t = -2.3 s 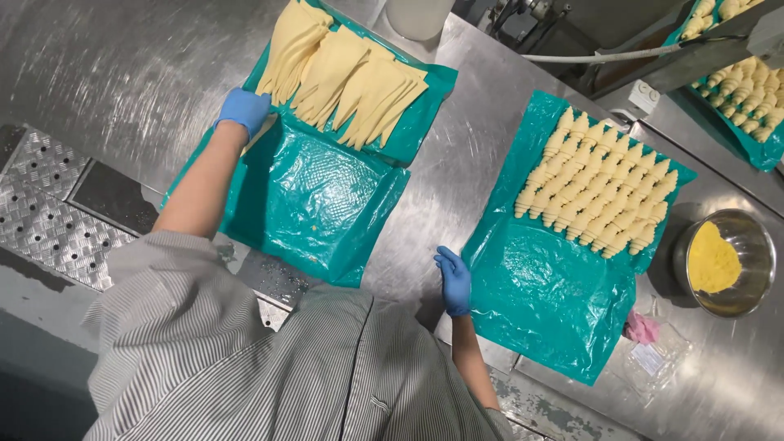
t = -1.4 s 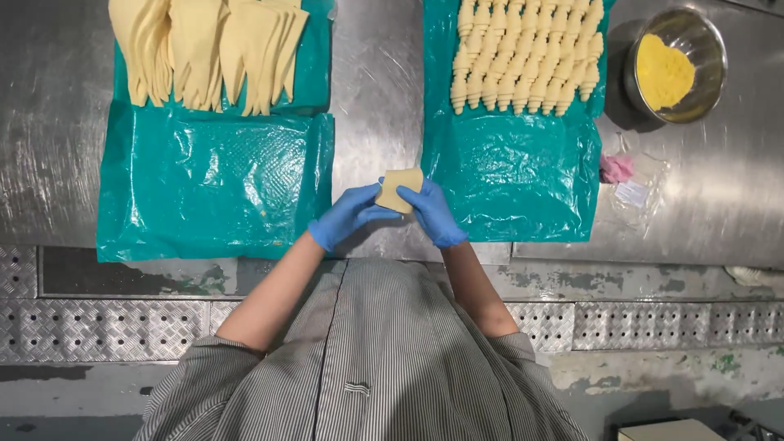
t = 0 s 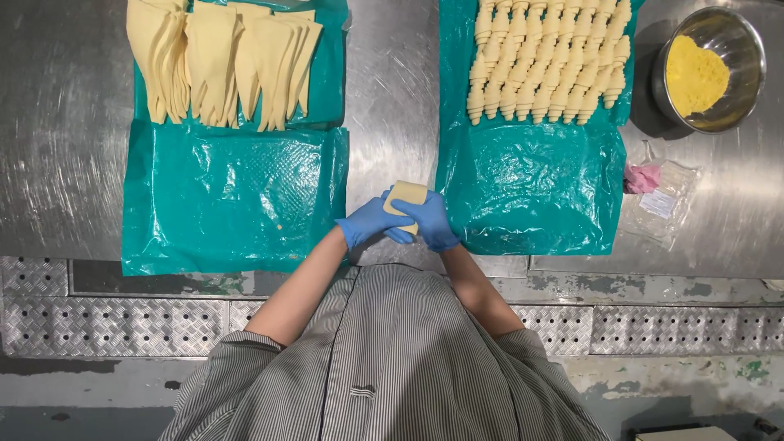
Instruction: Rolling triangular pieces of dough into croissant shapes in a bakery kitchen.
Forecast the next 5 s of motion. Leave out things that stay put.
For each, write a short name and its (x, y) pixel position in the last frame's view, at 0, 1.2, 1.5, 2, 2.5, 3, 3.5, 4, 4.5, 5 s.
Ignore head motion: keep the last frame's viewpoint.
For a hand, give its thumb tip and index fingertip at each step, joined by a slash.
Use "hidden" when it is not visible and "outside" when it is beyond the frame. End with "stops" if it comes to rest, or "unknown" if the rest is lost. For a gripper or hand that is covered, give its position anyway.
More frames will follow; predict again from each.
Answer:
triangular croissant dough piece: (405, 201) (398, 186) (397, 186) (391, 185) (394, 169) (393, 163) (393, 169) (389, 167) (390, 160) (392, 155)
left hand: (408, 218)/(411, 216) (405, 243)/(407, 247) (403, 244)/(403, 249) (402, 234)/(390, 252) (387, 231)/(384, 214) (392, 219)/(388, 215) (380, 218)/(375, 217) (383, 220)/(379, 219) (386, 207)/(384, 205) (389, 205)/(391, 198)
right hand: (397, 202)/(393, 189) (399, 105)/(395, 109) (398, 100)/(393, 103) (397, 92)/(398, 78) (397, 227)/(403, 215) (394, 220)/(397, 214) (398, 218)/(405, 213) (390, 219)/(399, 215) (388, 211)/(398, 205) (391, 197)/(397, 194)

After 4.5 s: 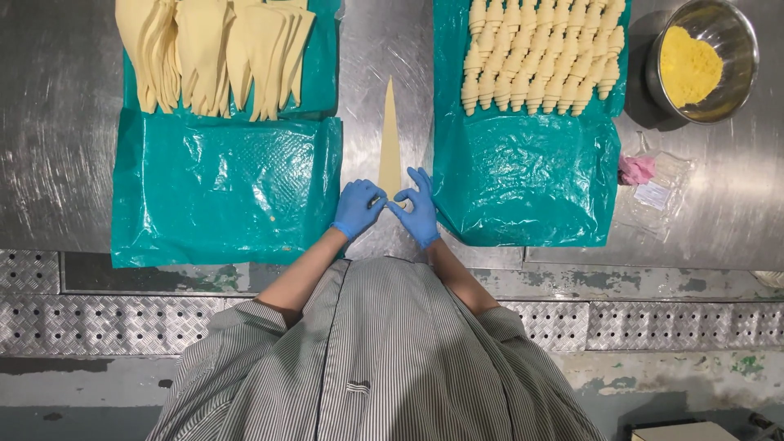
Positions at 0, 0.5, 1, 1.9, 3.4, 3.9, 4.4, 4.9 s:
triangular croissant dough piece: (390, 153) (391, 148) (393, 151) (427, 197) (465, 208) (506, 197) (529, 199) (537, 191)
left hand: (385, 201)/(383, 199) (388, 199)/(390, 192) (393, 197)/(397, 180) (422, 196)/(424, 177) (459, 209)/(465, 189) (515, 212)/(512, 195) (541, 209)/(532, 186) (545, 201)/(541, 179)
right hand: (387, 206)/(397, 199) (391, 191)/(396, 188) (418, 176)/(415, 164) (438, 203)/(442, 206) (486, 215)/(486, 208) (522, 213)/(521, 201) (543, 206)/(543, 194) (555, 197)/(555, 185)

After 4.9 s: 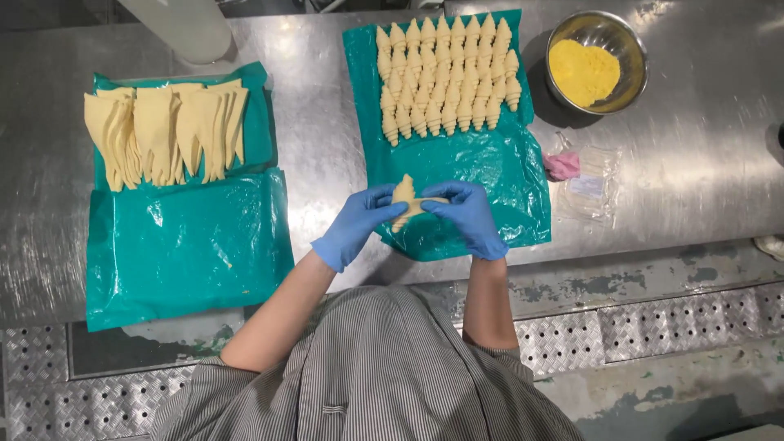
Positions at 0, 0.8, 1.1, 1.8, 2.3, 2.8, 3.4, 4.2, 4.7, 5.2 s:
triangular croissant dough piece: (405, 202) (425, 194) (423, 191) (429, 190) (438, 214) (498, 127) (486, 103) stops
triangular croissant dough piece: (200, 125) (200, 125) (200, 125) (200, 125) (200, 125) (200, 125) (200, 125) (200, 125) (200, 125) (180, 136)
left hand: (401, 207)/(407, 191) (430, 204)/(431, 188) (423, 199)/(425, 183) (417, 188)/(433, 180) (420, 201)/(441, 205) (374, 207)/(386, 219) (364, 223)/(371, 230) (192, 129)/(187, 104) (176, 112)/(182, 106) (185, 121)/(179, 112)
right hand: (427, 204)/(427, 194) (441, 201)/(445, 193) (441, 200)/(443, 190) (448, 200)/(446, 190) (441, 227)/(442, 189) (490, 137)/(500, 129) (501, 120)/(514, 116) (284, 240)/(286, 217) (288, 240)/(289, 219) (292, 241)/(291, 221)

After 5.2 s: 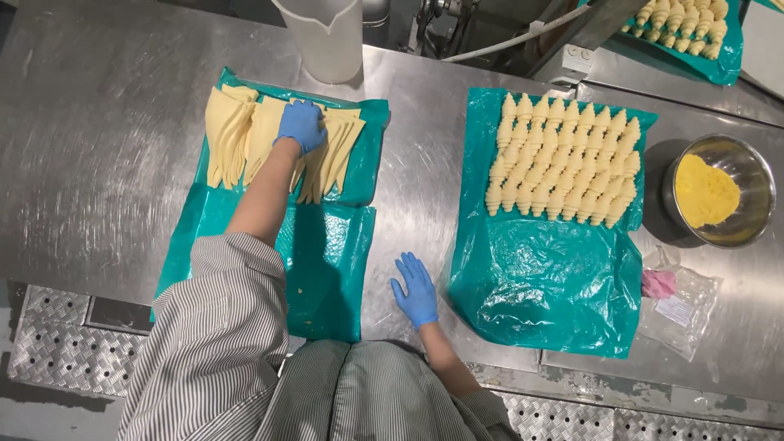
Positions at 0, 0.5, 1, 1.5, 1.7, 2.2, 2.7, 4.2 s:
triangular croissant dough piece: (316, 145) (338, 178) (435, 278) (434, 287) (428, 283) (413, 258) (409, 253) (404, 252)
left hand: (323, 129)/(319, 119) (344, 171)/(339, 161) (425, 299)/(432, 288) (434, 299)/(439, 286) (433, 295)/(436, 282) (415, 290)/(414, 294) (410, 303)/(409, 307) (398, 306)/(376, 301)
right hand: (392, 280)/(396, 260) (395, 276)/(399, 256) (432, 280)/(418, 261) (433, 288)/(415, 273) (424, 285)/(405, 270) (411, 235)/(402, 232) (415, 182)/(408, 188) (424, 192)/(442, 170)

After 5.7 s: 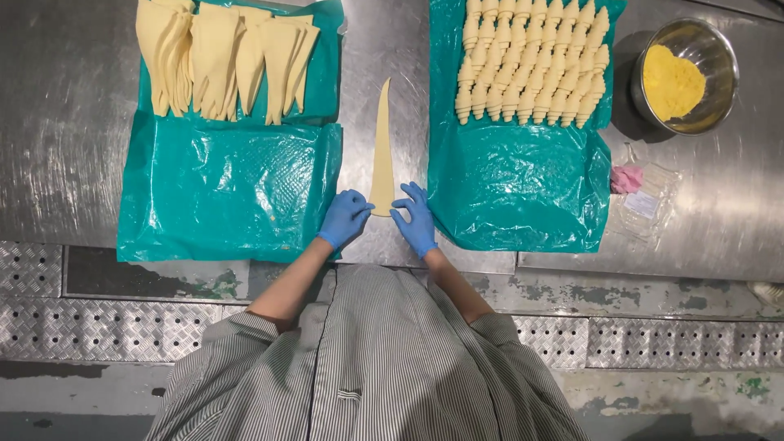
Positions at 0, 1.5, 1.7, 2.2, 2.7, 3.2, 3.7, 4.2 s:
triangular croissant dough piece: (382, 163) (381, 155) (383, 151) (431, 187) (477, 199) (501, 219) (498, 220) (482, 225)
left hand: (371, 213)/(372, 209) (381, 212)/(386, 190) (384, 194)/(389, 179) (422, 176)/(433, 167) (473, 200)/(483, 182) (495, 221)/(505, 202) (499, 224)/(510, 205) (488, 232)/(497, 214)
right hand: (391, 211)/(395, 206) (398, 210)/(405, 181) (399, 211)/(408, 181) (434, 191)/(426, 185) (484, 209)/(487, 211) (503, 230)/(506, 226) (504, 227)/(509, 230) (498, 236)/(505, 234)

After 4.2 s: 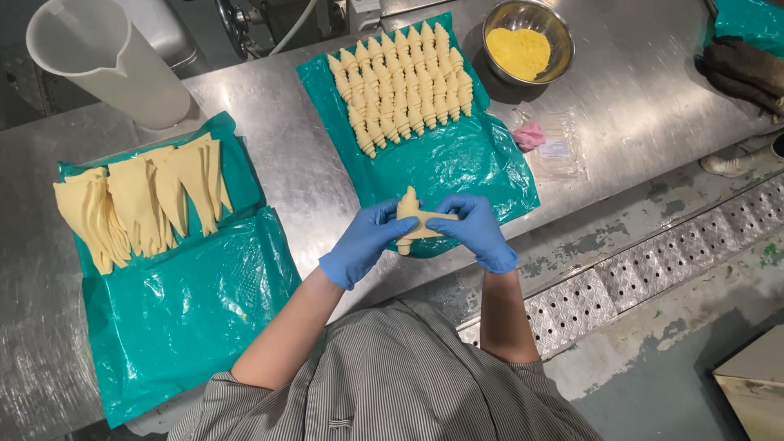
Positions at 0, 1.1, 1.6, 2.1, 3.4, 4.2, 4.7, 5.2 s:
triangular croissant dough piece: (412, 220) (408, 211) (406, 205) (404, 206) (403, 206) (403, 221) (378, 157) (378, 164)
left hand: (410, 221)/(418, 205) (406, 217)/(408, 195) (414, 212)/(414, 191) (406, 211)/(406, 187) (399, 209)/(404, 192) (385, 217)/(404, 218) (355, 239)/(352, 251) (359, 239)/(354, 250)
right hand: (432, 223)/(437, 219) (425, 220)/(428, 204) (424, 209)/(428, 192) (432, 210)/(436, 194) (425, 211)/(425, 200) (403, 232)/(388, 202) (371, 166)/(383, 158) (374, 162)/(388, 151)

